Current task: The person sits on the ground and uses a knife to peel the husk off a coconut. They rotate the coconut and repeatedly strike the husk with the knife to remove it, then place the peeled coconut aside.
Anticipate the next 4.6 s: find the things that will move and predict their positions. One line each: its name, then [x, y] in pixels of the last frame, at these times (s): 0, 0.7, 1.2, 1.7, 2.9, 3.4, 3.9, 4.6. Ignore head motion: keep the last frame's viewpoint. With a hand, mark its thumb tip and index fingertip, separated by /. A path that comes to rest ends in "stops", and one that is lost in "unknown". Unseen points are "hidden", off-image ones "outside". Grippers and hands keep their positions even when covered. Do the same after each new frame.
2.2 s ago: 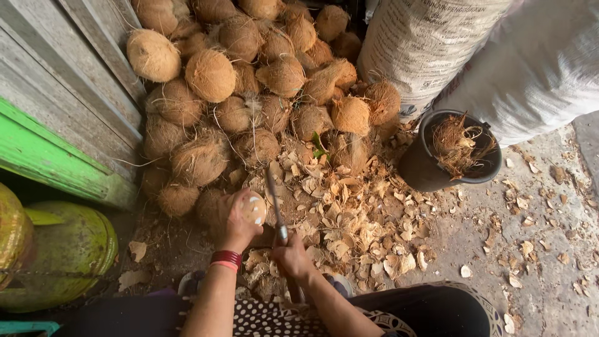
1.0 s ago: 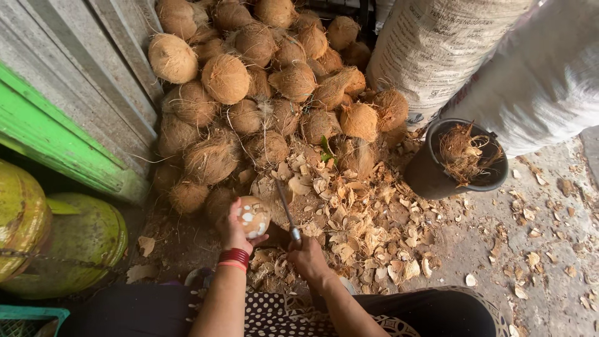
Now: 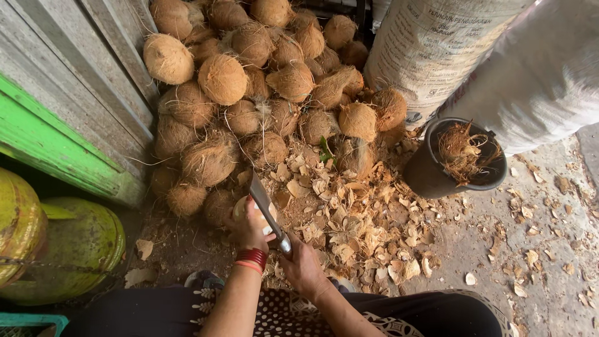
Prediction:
broad-bladed knife: [272, 223] [423, 238] [395, 231] [325, 275] [301, 253] [323, 219] [347, 203] [306, 231]
peeled coconut with white spots: [255, 215] [351, 161] [102, 260] hidden hidden hidden hidden hidden
round light-brown fibrous coconut: [223, 79] [223, 79] [223, 79] [223, 79] [254, 230] [273, 208] [274, 204] [266, 209]
left hand: [250, 199]/[232, 210] [315, 150]/[338, 142] [87, 246]/[105, 239] [239, 205]/[234, 178] [265, 228]/[226, 207] [287, 228]/[257, 185] [290, 223]/[267, 184] [283, 231]/[265, 186]
right hand: [287, 257]/[286, 251] [409, 263]/[408, 264] [385, 256]/[385, 256] [308, 298]/[310, 298] [295, 281]/[293, 280] [311, 238]/[311, 243] [313, 238]/[313, 242] [292, 264]/[289, 260]

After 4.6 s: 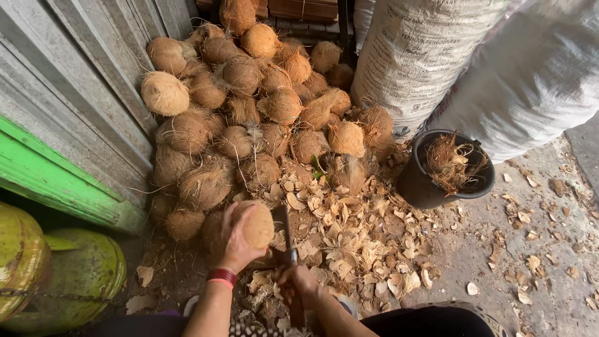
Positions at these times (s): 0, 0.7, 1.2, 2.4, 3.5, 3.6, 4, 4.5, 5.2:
broad-bladed knife: [290, 245] [291, 243] [288, 237] [289, 213] [290, 207] [321, 216] [303, 199] [322, 217] [281, 245]
round light-brown fibrous coconut: [249, 226] [236, 225] [235, 220] [239, 222] [233, 232] [235, 235] [239, 224] [244, 224] [250, 231]
left hand: [268, 247]/[247, 203] [239, 214]/[219, 204] [224, 219]/[217, 217] [229, 221]/[232, 219] [254, 254]/[243, 204] [256, 253]/[243, 202] [265, 246]/[242, 196] [263, 246]/[245, 200] [264, 253]/[250, 200]
right hand: [277, 279]/[274, 274] [283, 271]/[283, 271] [281, 272]/[282, 269] [286, 259]/[291, 261] [289, 266]/[294, 266] [292, 264]/[299, 267] [293, 264]/[299, 265] [292, 263]/[296, 266] [283, 279]/[280, 277]

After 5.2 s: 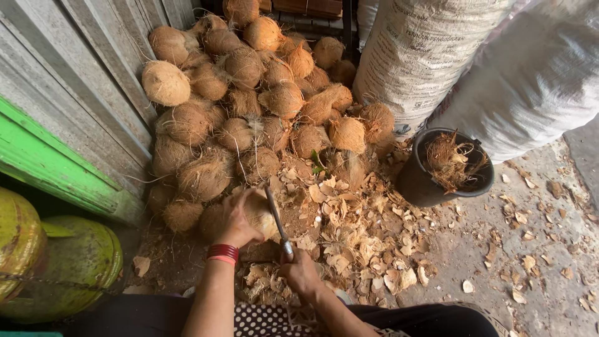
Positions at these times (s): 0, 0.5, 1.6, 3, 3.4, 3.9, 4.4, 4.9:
broad-bladed knife: [282, 232] [284, 228] [279, 226] [269, 205] [281, 225] [264, 225] [273, 224] [274, 234]
round light-brown fibrous coconut: [253, 215] [252, 213] [253, 210] [243, 210] [243, 213] [239, 214] [241, 213] [234, 222]
left hand: [264, 240]/[252, 186] [268, 233]/[251, 189] [266, 231]/[252, 188] [259, 233]/[237, 189] [259, 234]/[237, 187] [261, 234]/[242, 187] [255, 236]/[235, 190] [248, 220]/[210, 197]
right hand: [283, 266]/[280, 264] [285, 257]/[280, 250] [293, 262]/[289, 259] [277, 254]/[276, 250] [282, 261]/[282, 259] [273, 268]/[270, 260] [278, 262]/[275, 258] [270, 268]/[272, 265]

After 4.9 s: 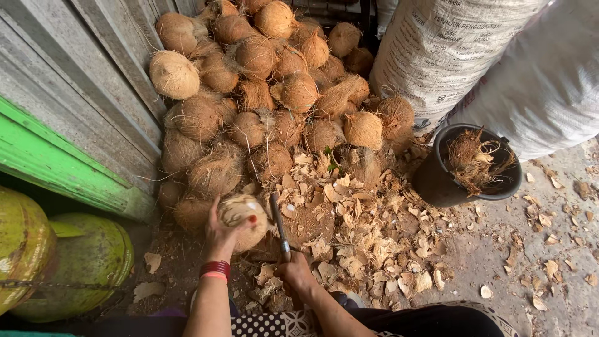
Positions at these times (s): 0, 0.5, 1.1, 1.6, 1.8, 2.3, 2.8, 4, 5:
broad-bladed knife: [283, 234] [294, 230] [308, 223] [300, 217] [292, 220] [284, 226] [287, 226] [295, 227] [280, 207]
round light-brown fibrous coconut: [241, 222] [258, 210] [268, 209] [256, 207] [258, 207] [258, 212] [257, 215] [248, 215] [251, 215]
left hand: [256, 221]/[218, 196] [273, 232]/[245, 189] [290, 235]/[269, 185] [277, 228]/[242, 186] [275, 229]/[245, 187] [280, 227]/[254, 183] [277, 230]/[256, 184] [255, 224]/[236, 189] [265, 222]/[240, 190]
right hand: [278, 269]/[280, 266] [289, 271]/[292, 262] [300, 251]/[299, 255] [293, 261]/[298, 256] [290, 265]/[292, 255] [296, 254]/[294, 254] [284, 264]/[283, 256] [287, 259]/[283, 256] [289, 254]/[285, 253]

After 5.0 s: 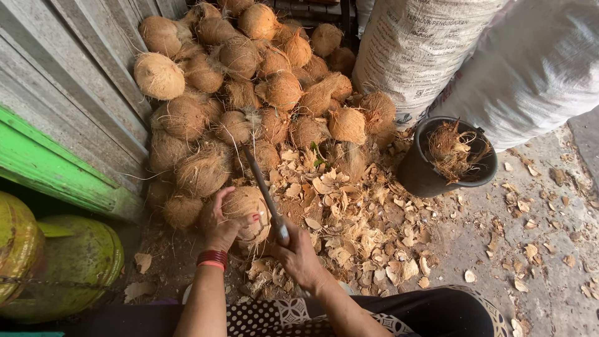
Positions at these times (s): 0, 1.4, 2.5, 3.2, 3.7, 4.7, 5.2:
broad-bladed knife: [271, 206] [275, 218] [287, 223] [286, 219] [274, 227] [279, 215] [289, 227]
left hand: [258, 221]/[233, 192] [260, 216]/[231, 193] [245, 215]/[210, 203] [236, 190]/[234, 193] [247, 198]/[231, 195] [254, 212]/[225, 195] [253, 213]/[221, 204]

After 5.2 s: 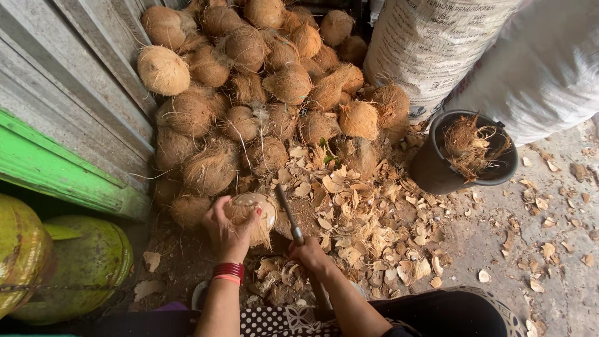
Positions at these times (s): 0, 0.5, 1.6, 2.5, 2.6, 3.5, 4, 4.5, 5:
broad-bladed knife: [292, 223] [289, 223] [289, 227] [289, 203] [294, 222] [294, 214] [291, 212] [280, 221] [292, 202]
round light-brown fibrous coconut: [249, 218] [250, 214] [254, 212] [263, 210] [264, 216] [259, 210] [256, 201] stops
left hand: [256, 210]/[222, 200] [268, 239]/[255, 202] [270, 225]/[237, 192] [281, 232]/[257, 189] [280, 237]/[259, 197] [277, 232]/[259, 192] [278, 213]/[255, 181] [271, 223]/[242, 188] [274, 226]/[251, 186]
right hand: [292, 251]/[288, 251] [287, 256]/[286, 256] [289, 258]/[290, 258] [297, 249]/[293, 249] [296, 253]/[290, 255] [297, 255]/[297, 252] [290, 251]/[289, 246] [286, 257]/[282, 250] [297, 249]/[303, 246]

